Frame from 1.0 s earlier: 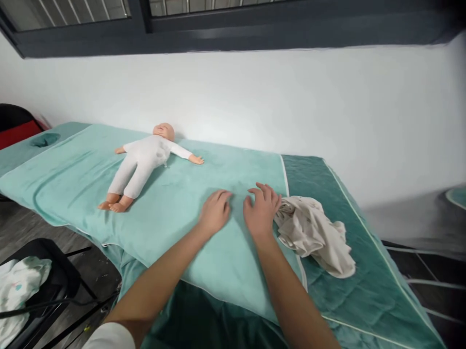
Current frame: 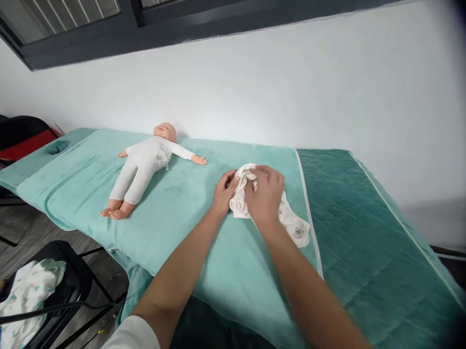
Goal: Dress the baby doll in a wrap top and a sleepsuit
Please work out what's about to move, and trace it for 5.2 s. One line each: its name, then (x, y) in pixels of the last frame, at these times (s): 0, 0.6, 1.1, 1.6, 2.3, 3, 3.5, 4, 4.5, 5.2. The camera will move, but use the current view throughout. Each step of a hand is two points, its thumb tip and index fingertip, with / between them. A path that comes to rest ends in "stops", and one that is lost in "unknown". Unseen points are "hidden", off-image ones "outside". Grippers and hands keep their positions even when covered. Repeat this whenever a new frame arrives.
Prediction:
white printed wrap top: (255, 201) (252, 202) (250, 205) (247, 204) (247, 198) (245, 199) (216, 205) (224, 187) (222, 200) (214, 224)
crumpled cream printed sleepsuit: (280, 206) (275, 204) (266, 203) (292, 195) (337, 181) (368, 266) stops
left hand: (237, 175)/(239, 172) (227, 173)/(226, 176) (220, 169)/(227, 173) (238, 182)/(235, 175) (216, 167)/(224, 167) (234, 167)/(232, 170) (164, 154)/(185, 146) (147, 167)/(164, 155) (147, 164)/(162, 149) (152, 185)/(170, 165)
right hand: (253, 177)/(248, 169) (244, 185)/(244, 173) (242, 189)/(248, 192) unknown

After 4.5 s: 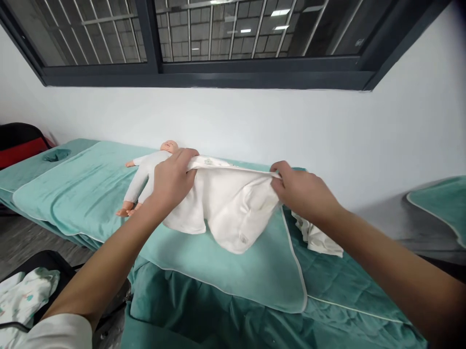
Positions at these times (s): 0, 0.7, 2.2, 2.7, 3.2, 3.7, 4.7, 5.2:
white printed wrap top: (226, 199) (225, 211) (223, 213) (224, 212) (224, 202) stops
left hand: (189, 166)/(197, 158) (195, 178)/(206, 167) (192, 183)/(193, 178) (210, 192)/(207, 183) (216, 183)/(210, 174) (218, 181)/(211, 173) (216, 207)/(210, 197) (214, 220)/(211, 220)
right hand: (276, 181)/(272, 177) (255, 194)/(251, 192) (252, 197)/(245, 187) (228, 200)/(226, 191) (231, 189)/(238, 180) (230, 187)/(236, 180) (225, 212)/(229, 200) (250, 209)/(245, 202)

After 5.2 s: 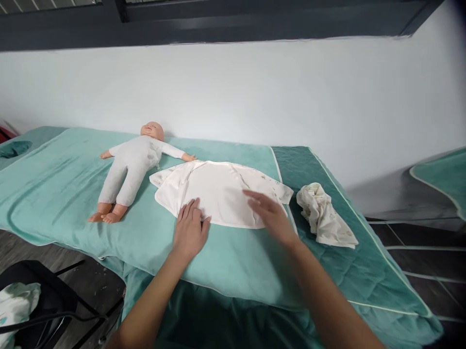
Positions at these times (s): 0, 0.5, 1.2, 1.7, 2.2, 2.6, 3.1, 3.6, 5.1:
white printed wrap top: (218, 193) (222, 194) (218, 194) (208, 195) (209, 195) (207, 195) (207, 195) (206, 194) (201, 195)
left hand: (208, 218)/(204, 218) (208, 217)/(204, 220) (195, 214)/(196, 210) (165, 184)/(157, 175) unknown
right hand: (250, 202)/(243, 193) (283, 187)/(288, 188) (229, 191)/(230, 180) (212, 184)/(218, 174) (212, 184)/(218, 174) (211, 185)/(217, 174) (210, 187)/(216, 176) (210, 188)/(216, 177) (156, 136)/(167, 138)

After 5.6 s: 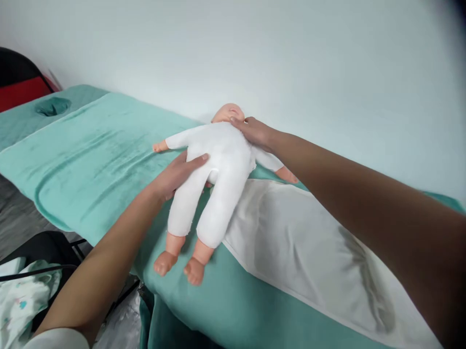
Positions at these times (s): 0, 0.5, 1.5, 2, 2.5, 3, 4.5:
baby doll: (218, 158) (364, 233) (342, 231) (340, 230) (361, 239) (352, 233) (340, 232)
white printed wrap top: (306, 247) (306, 247) (268, 241) (259, 234) (258, 232) (257, 232) (268, 231)
left hand: (209, 154)/(211, 155) (402, 259)/(344, 217) (274, 208)/(273, 204) (256, 194)/(254, 194) (245, 192)/(247, 188) (248, 187)/(244, 189) (298, 179)/(292, 183)
right hand: (231, 117)/(240, 123) (365, 170)/(362, 171) (264, 187)/(266, 181) (262, 193)/(264, 183) (272, 201)/(270, 191) (266, 200)/(269, 192) (415, 234)/(403, 232)

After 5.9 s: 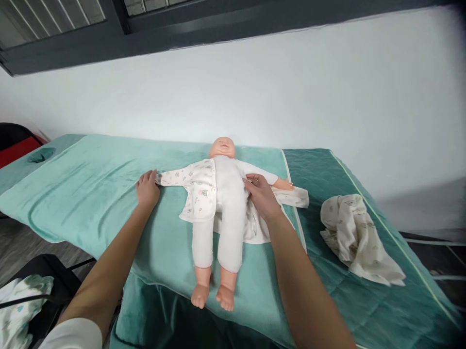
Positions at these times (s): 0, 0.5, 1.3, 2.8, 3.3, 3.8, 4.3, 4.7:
baby doll: (221, 191) (221, 191) (216, 185) (214, 178) (207, 181) (208, 185) (208, 189) (208, 189)
white printed wrap top: (202, 192) (203, 192) (200, 187) (255, 205) (261, 191) (251, 186) (229, 196) (225, 196)
left hand: (154, 182)/(157, 170) (185, 219)/(188, 201) (187, 210)/(189, 206) (247, 171)/(256, 165) (240, 178)/(245, 178) unknown
right hand: (243, 179)/(247, 177) (243, 178)/(245, 178) (235, 178)/(239, 172) (267, 176)/(268, 180) (311, 159)/(294, 167) (239, 187)/(230, 170) (231, 198)/(220, 181) (233, 204)/(218, 184)

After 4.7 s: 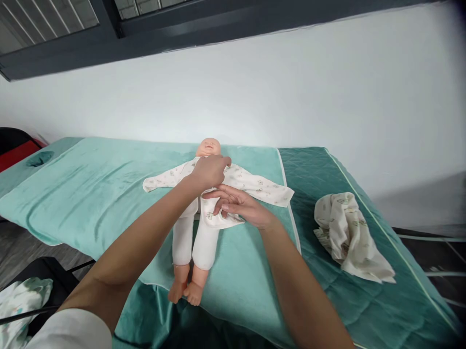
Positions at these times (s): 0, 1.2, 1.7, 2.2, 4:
white printed wrap top: (216, 197) (206, 189) (203, 186) (196, 179) (196, 179)
left hand: (217, 172)/(228, 165) (214, 164)/(219, 159) (186, 173)/(188, 171) (177, 223)/(180, 216) (178, 161)/(187, 159)
right hand: (224, 205)/(210, 185) (222, 195)/(226, 206) (227, 191)/(230, 202) (225, 217)/(226, 213) (247, 167)/(248, 162)

